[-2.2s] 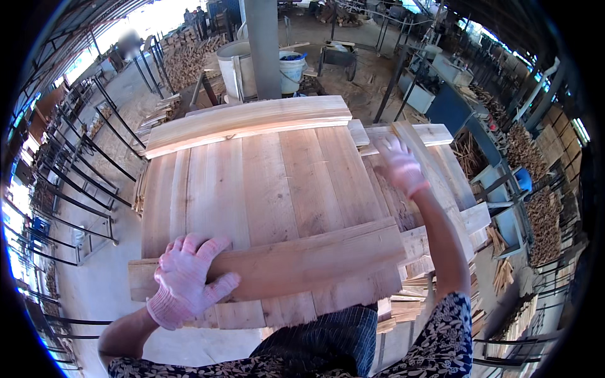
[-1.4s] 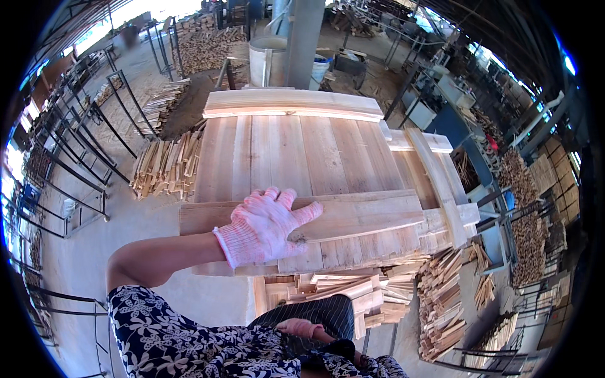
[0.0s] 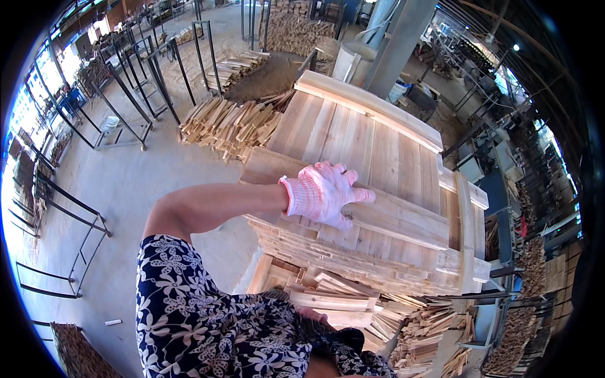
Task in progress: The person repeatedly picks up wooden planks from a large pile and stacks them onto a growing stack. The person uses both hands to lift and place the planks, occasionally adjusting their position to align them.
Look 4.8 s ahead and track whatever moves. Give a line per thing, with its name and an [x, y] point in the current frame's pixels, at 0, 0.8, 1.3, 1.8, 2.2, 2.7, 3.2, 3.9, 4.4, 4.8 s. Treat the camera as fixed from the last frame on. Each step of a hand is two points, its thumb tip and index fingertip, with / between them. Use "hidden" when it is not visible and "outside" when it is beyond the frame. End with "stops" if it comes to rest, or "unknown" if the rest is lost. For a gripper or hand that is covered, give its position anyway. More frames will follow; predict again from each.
left hand: [346, 225]/[366, 195] [345, 223]/[365, 193] [343, 223]/[364, 192] [344, 220]/[370, 192] [340, 317]/[365, 298] [330, 322]/[337, 310] [305, 316]/[306, 309] [297, 301]/[299, 289] [304, 300]/[301, 281] [300, 296]/[298, 284]
right hand: [299, 299]/[299, 297] [304, 300]/[304, 297] [307, 301]/[308, 297] [307, 300]/[308, 296] [309, 303]/[310, 299] [305, 309]/[306, 305] [298, 314]/[297, 312] [307, 323]/[300, 323] [311, 315]/[303, 318] [309, 310]/[303, 313]

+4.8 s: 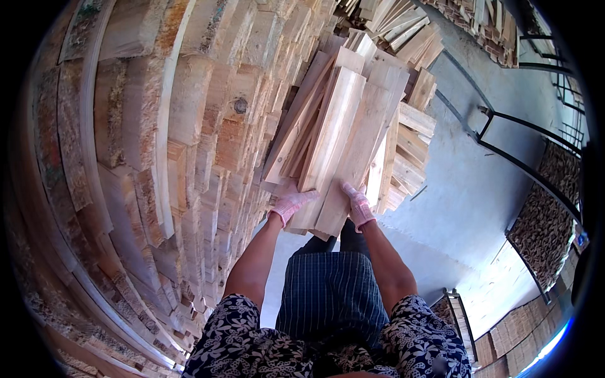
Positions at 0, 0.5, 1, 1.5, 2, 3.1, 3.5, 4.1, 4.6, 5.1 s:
wide wooden plank with a dark knot: [331, 144] [342, 184] [351, 261] [351, 235] [435, 249] hidden [92, 372] outside outside outside
tan wooden plank: [359, 151] [382, 191] [398, 278] [388, 254] [473, 309] hidden hidden hidden hidden hidden
narrower light wooden plank: [363, 146] [385, 183] [400, 265] [382, 243] [484, 320] hidden hidden hidden hidden hidden
left hand: [317, 196]/[302, 183] [348, 231]/[334, 213] [357, 278]/[366, 263] [351, 242]/[355, 237] [435, 355]/[412, 287] unknown
right hand: [344, 183]/[353, 179] [378, 209]/[381, 191] [406, 244]/[391, 248] [388, 231]/[372, 233] [478, 315]/[453, 283] unknown

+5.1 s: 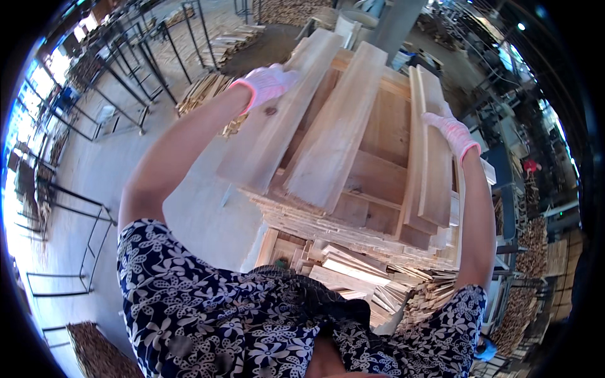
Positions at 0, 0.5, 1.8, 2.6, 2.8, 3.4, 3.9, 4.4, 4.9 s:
wide wooden plank with a dark knot: [280, 106] [278, 112] [298, 120] [290, 122] stops
tan wooden plank: [416, 151] [356, 134] [370, 146] [365, 120] stops
narrower light wooden plank: [436, 144] [381, 123] [402, 118] [419, 118] [425, 123] [425, 121] [421, 124] [421, 130] [422, 140]
grey rectangular metal tube: [228, 196] [228, 196] [228, 196] [228, 196] [259, 141] [218, 127] [222, 121] [244, 124] [260, 125]
left hand: [293, 75]/[283, 76] [277, 90]/[291, 78] [310, 64]/[311, 52] [253, 132]/[254, 125] [282, 148]/[280, 124] [251, 125]/[240, 107] [264, 122]/[259, 101] [281, 125]/[276, 103] [297, 126]/[289, 106]
right hand: [425, 117]/[440, 103] [367, 83]/[392, 71] [368, 72]/[381, 66] [383, 80]/[398, 69] [392, 85]/[406, 73] [394, 87]/[407, 79] [390, 88]/[407, 79] [395, 91]/[408, 78] [395, 96]/[408, 81]

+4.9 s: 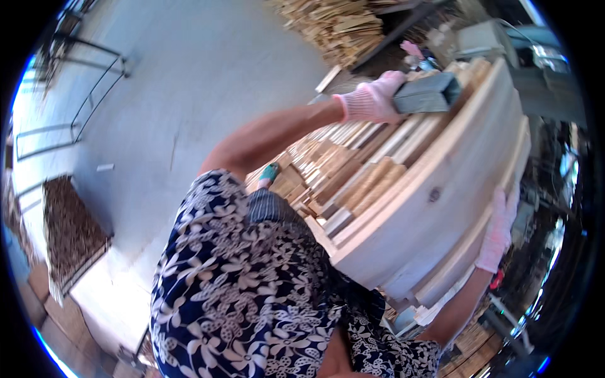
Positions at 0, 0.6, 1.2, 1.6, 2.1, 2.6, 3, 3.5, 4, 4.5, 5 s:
wide wooden plank with a dark knot: [433, 197] [433, 197] [433, 197] [433, 197] [433, 197] [433, 197] [433, 197] [433, 197] [451, 167] [463, 194] [461, 172]
pale wide wooden plank: [458, 227] [458, 227] [458, 227] [458, 227] [458, 227] [458, 227] [458, 227] [458, 227] [458, 227] [469, 236] [494, 202]
tan wooden plank: [476, 218] [476, 218] [476, 218] [476, 218] [476, 218] [476, 218] [476, 218] [476, 218] [476, 218] [467, 232] [473, 213]
narrower light wooden plank: [482, 232] [482, 216] [485, 212] [488, 219] [489, 223] [481, 208] [479, 209] [476, 203] [463, 221] [471, 220] [471, 220]
grey rectangular metal tube: [378, 102] [388, 101] [402, 87] [408, 89] [413, 94] [358, 85] [293, 46] [353, 89] hidden hidden hidden
left hand: [402, 116]/[405, 85] [394, 117]/[408, 87] [406, 108]/[420, 75] [410, 108]/[425, 73] [415, 113]/[427, 80] [365, 100]/[365, 64] [295, 66]/[295, 40] [342, 97]/[356, 77] [451, 130]/[442, 66] [462, 143]/[481, 107] [474, 139]/[473, 108]
right hand: [500, 186]/[514, 176] [497, 181]/[516, 170] [497, 179]/[513, 172] [499, 185]/[516, 174] [500, 192]/[516, 178] [486, 172]/[507, 167] [483, 173]/[505, 171] [484, 171]/[506, 166] [481, 193]/[487, 189] [477, 151]/[487, 142] [488, 143]/[497, 153]

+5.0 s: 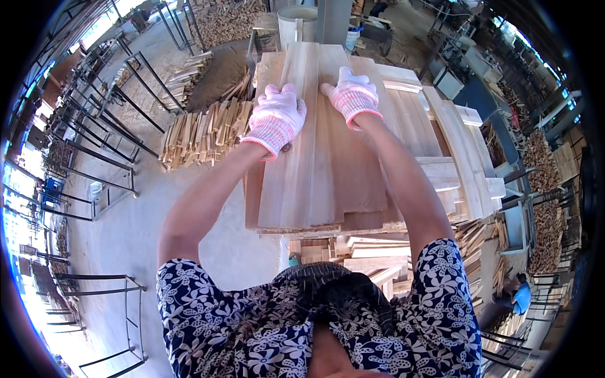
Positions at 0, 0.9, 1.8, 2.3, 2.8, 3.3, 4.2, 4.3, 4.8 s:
wide wooden plank with a dark knot: [291, 137] [282, 129] [295, 144] stops
pale wide wooden plank: [260, 142] [260, 142] [260, 142] [252, 137] [258, 141] [278, 152] [274, 159] [277, 164] [261, 132]
tan wooden plank: [352, 132] [336, 144] stops
narrower light wooden plank: [380, 128] [402, 134] [439, 120] [430, 133] [428, 133] [455, 119] [453, 125] [452, 126] [435, 122]
left hand: [303, 105]/[284, 94] [310, 117]/[285, 87] [292, 93]/[276, 75] [259, 130]/[229, 112] [260, 132]/[232, 114] [238, 117]/[228, 113] [287, 153]/[257, 132] [289, 150]/[257, 128] [311, 202]/[317, 173]
right hand: [325, 87]/[347, 78] [395, 98]/[401, 89] [436, 114]/[436, 92] [419, 125]/[434, 108] [414, 118]/[431, 105] [448, 104]/[444, 106] [446, 106]/[446, 108] [445, 105]/[449, 105] [420, 104]/[430, 90]

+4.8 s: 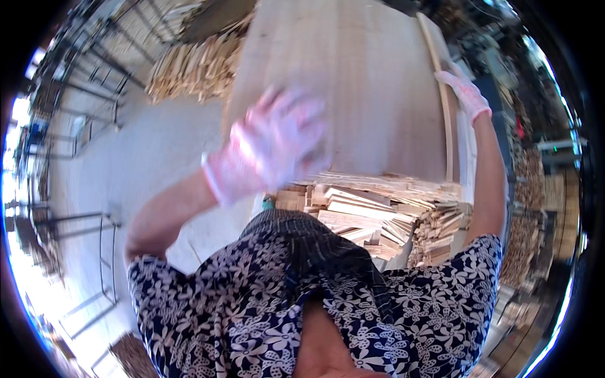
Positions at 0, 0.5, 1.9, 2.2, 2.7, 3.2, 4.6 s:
narrower light wooden plank: [450, 99] [493, 145] [434, 118] [437, 120] [449, 137] [449, 137] hidden
brownish wooden plank: hidden [457, 126] [457, 126] [457, 126] [427, 136] [427, 136] [441, 152]
left hand: [308, 145]/[321, 113] [282, 147]/[299, 125] [355, 97]/[378, 72] [352, 96]/[377, 73] [351, 92]/[376, 69] [359, 87]/[383, 68] [370, 80]/[393, 69]
right hand: [442, 76]/[453, 67] [492, 125]/[502, 113] [429, 114]/[448, 100] [435, 112]/[448, 98] [422, 100]/[430, 95] [423, 99]/[430, 95] [441, 180]/[447, 177]

